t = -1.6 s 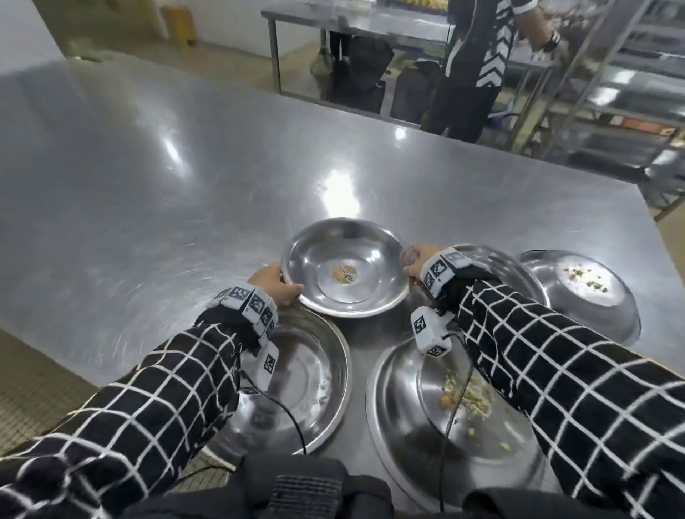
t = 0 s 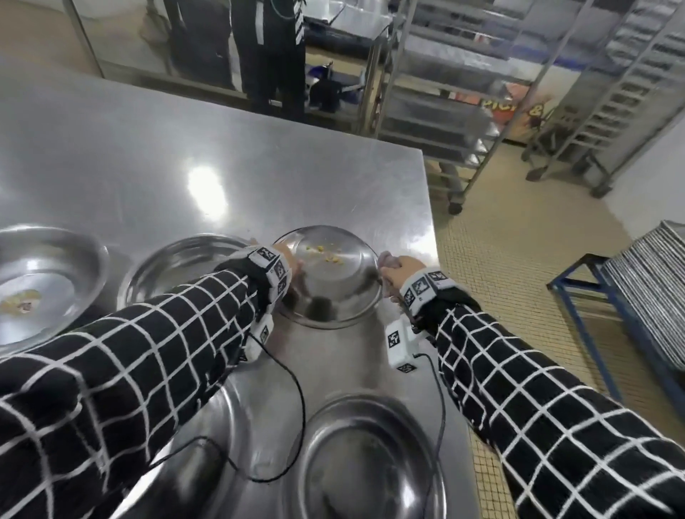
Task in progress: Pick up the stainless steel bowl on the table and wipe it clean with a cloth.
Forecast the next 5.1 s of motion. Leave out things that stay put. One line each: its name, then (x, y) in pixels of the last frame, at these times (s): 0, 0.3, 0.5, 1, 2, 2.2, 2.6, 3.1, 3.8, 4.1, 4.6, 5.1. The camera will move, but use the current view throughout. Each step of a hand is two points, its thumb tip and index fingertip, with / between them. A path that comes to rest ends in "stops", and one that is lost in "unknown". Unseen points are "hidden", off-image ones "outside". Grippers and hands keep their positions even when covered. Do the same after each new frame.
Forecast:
stainless steel bowl with sticker: (327, 275) (336, 277) (358, 283) (384, 294) (541, 377) (635, 504) outside outside outside outside outside outside
small grey-pink cloth: (386, 262) (382, 255) (408, 260) (441, 274) outside outside outside outside outside outside outside outside
right hand: (381, 267)/(382, 277) (387, 254)/(383, 264) (413, 258)/(408, 266) (447, 275)/(441, 276) outside outside outside outside outside outside outside outside

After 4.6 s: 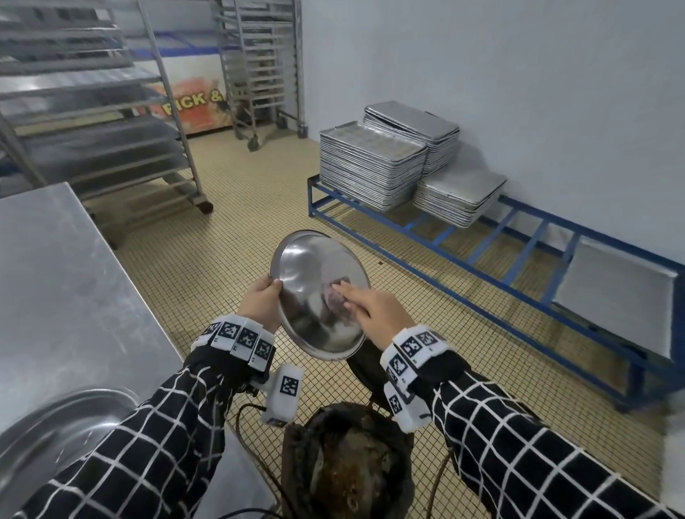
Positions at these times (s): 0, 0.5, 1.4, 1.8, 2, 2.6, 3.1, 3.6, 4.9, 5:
stainless steel bowl with sticker: (319, 294) (345, 299) (345, 295) (347, 298) (346, 287) (344, 313) (346, 310) (360, 302) (363, 320) (360, 329)
small grey-pink cloth: (337, 299) (347, 299) (350, 267) (390, 308) (363, 293) (382, 285) (393, 287) (390, 255) (414, 282) (397, 280)
left hand: (280, 284)/(291, 283) (307, 282)/(319, 291) (311, 286)/(323, 281) (312, 286)/(324, 278) (311, 282)/(322, 275) (332, 282)/(333, 277) (328, 277)/(333, 272) (334, 265)/(343, 265) (324, 278)/(330, 286) (335, 284)/(338, 297)
right hand: (349, 309)/(339, 290) (350, 308)/(353, 280) (350, 277)/(366, 249) (385, 311)/(395, 293) (359, 306)/(371, 275) (377, 296)/(378, 275) (400, 289)/(399, 277) (390, 271)/(389, 255) (416, 277)/(408, 281) (397, 277)/(391, 281)

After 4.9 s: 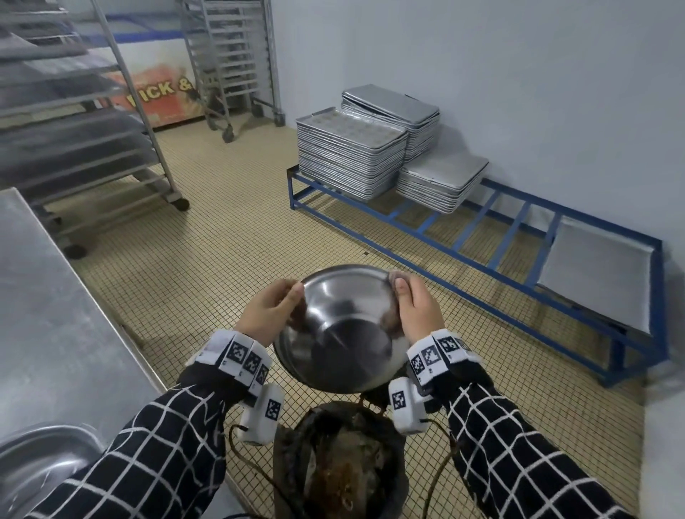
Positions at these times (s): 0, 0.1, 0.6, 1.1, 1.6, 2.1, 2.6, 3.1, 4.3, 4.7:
stainless steel bowl with sticker: (345, 327) (341, 338) (339, 322) (336, 320) (345, 317) (347, 312) (351, 312) (358, 340) (342, 298) (337, 285)
small grey-pink cloth: (397, 282) (379, 282) (333, 270) (380, 284) (396, 263) (354, 264) (427, 305) (385, 269) (363, 237) (397, 292)
left hand: (299, 285)/(307, 293) (312, 292)/(316, 304) (302, 271)/(307, 294) (306, 264)/(309, 289) (306, 261)/(319, 281) (311, 263)/(325, 283) (283, 269)/(302, 280) (335, 287)/(338, 292) (306, 244)/(316, 268) (281, 245)/(299, 261)
right hand: (399, 278)/(391, 281) (379, 280)/(373, 284) (328, 297)/(331, 278) (378, 295)/(380, 275) (394, 271)/(393, 261) (342, 292)/(344, 264) (433, 301)/(417, 303) (382, 273)/(383, 279) (344, 266)/(345, 240) (406, 286)/(405, 275)

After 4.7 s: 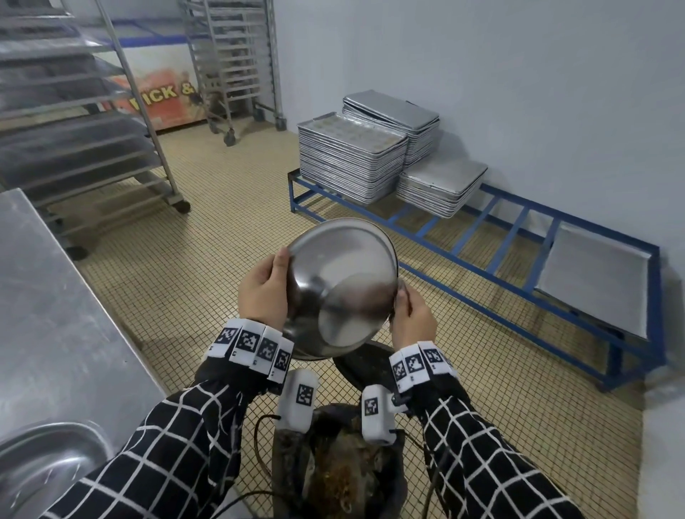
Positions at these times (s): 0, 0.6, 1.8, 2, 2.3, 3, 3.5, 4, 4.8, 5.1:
stainless steel bowl with sticker: (338, 287) (342, 290) (353, 328) (345, 324) (341, 310) (348, 308) (358, 293) (341, 267) (359, 243) (348, 243)
small grey-pink cloth: (397, 294) (398, 248) (366, 259) (402, 275) (403, 285) (404, 345) (430, 348) (409, 328) (330, 288) (381, 277)
left hand: (284, 247)/(302, 263) (292, 242)/(309, 257) (319, 264)/(328, 287) (303, 260)/(317, 283) (295, 259)/(310, 280) (291, 261)/(301, 301) (297, 279)/(288, 256) (294, 289)/(295, 287) (313, 280)/(312, 270) (307, 277)/(303, 258)
right hand: (406, 288)/(405, 278) (404, 262)/(406, 250) (348, 290)/(347, 271) (395, 292)/(396, 276) (398, 293)/(407, 278) (420, 301)/(400, 316) (415, 317)/(408, 312) (419, 298)/(410, 308) (341, 300)/(330, 281) (383, 281)/(380, 265)

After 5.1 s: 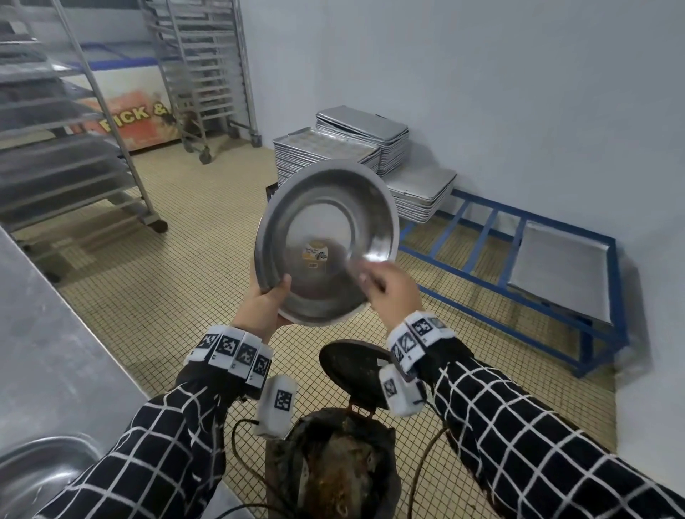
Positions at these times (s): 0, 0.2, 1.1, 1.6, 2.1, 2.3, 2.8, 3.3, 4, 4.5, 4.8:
stainless steel bowl with sticker: (326, 242) (338, 243) (332, 207) (337, 222) (332, 223) (329, 216) (344, 254) (336, 253) (300, 242) (309, 237) (324, 234)
small grey-pink cloth: (359, 272) (382, 223) (316, 282) (311, 276) (334, 280) (305, 280) (405, 251) (416, 260) (381, 274) (331, 279) (308, 284)
left hand: (290, 275)/(285, 259) (300, 273)/(302, 266) (296, 239)/(300, 246) (299, 242)/(296, 241) (297, 242)/(288, 243) (288, 242)/(288, 245) (295, 262)/(309, 272) (309, 274)/(275, 249) (264, 271)/(257, 257) (261, 249)/(265, 242) (277, 247)/(278, 239)
right hand: (361, 274)/(357, 261) (380, 229)/(384, 213) (322, 297)/(322, 265) (312, 289)/(307, 267) (327, 293)/(329, 270) (313, 295)/(311, 271) (385, 266)/(416, 234) (403, 258)/(413, 253) (370, 273)/(378, 258) (328, 301)/(326, 273) (294, 312)/(296, 282)

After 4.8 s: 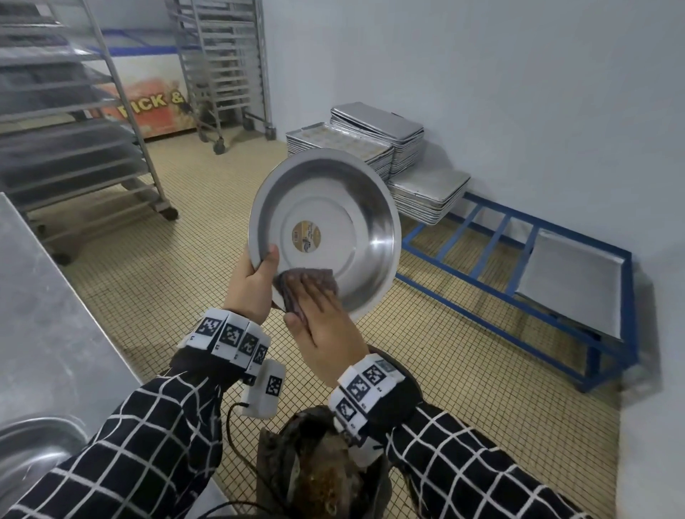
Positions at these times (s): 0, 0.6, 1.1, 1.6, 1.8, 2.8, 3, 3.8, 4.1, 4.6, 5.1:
stainless steel bowl with sticker: (324, 233) (330, 260) (341, 268) (306, 240) (314, 253) (334, 238) (335, 251) (334, 242) (309, 221) (318, 242) (309, 243)
small grey-pink cloth: (305, 284) (405, 249) (422, 277) (388, 282) (345, 300) (338, 293) (386, 277) (408, 281) (387, 276) (292, 291) (315, 290)
left hand: (274, 244)/(277, 235) (276, 258)/(281, 266) (295, 279)/(267, 247) (272, 271)/(264, 252) (275, 268)/(269, 254) (290, 254)/(284, 240) (290, 262)/(289, 253) (291, 278)/(261, 244) (283, 276)/(272, 258) (270, 256)/(270, 247) (262, 250)/(264, 238)
right hand: (288, 312)/(293, 280) (391, 259)/(415, 234) (404, 277)/(413, 274) (382, 281)/(377, 283) (332, 304)/(337, 295) (326, 320)/(328, 293) (372, 299)/(382, 272) (388, 286)/(399, 279) (369, 276)/(373, 274) (276, 315)/(288, 280) (296, 318)/(302, 288)

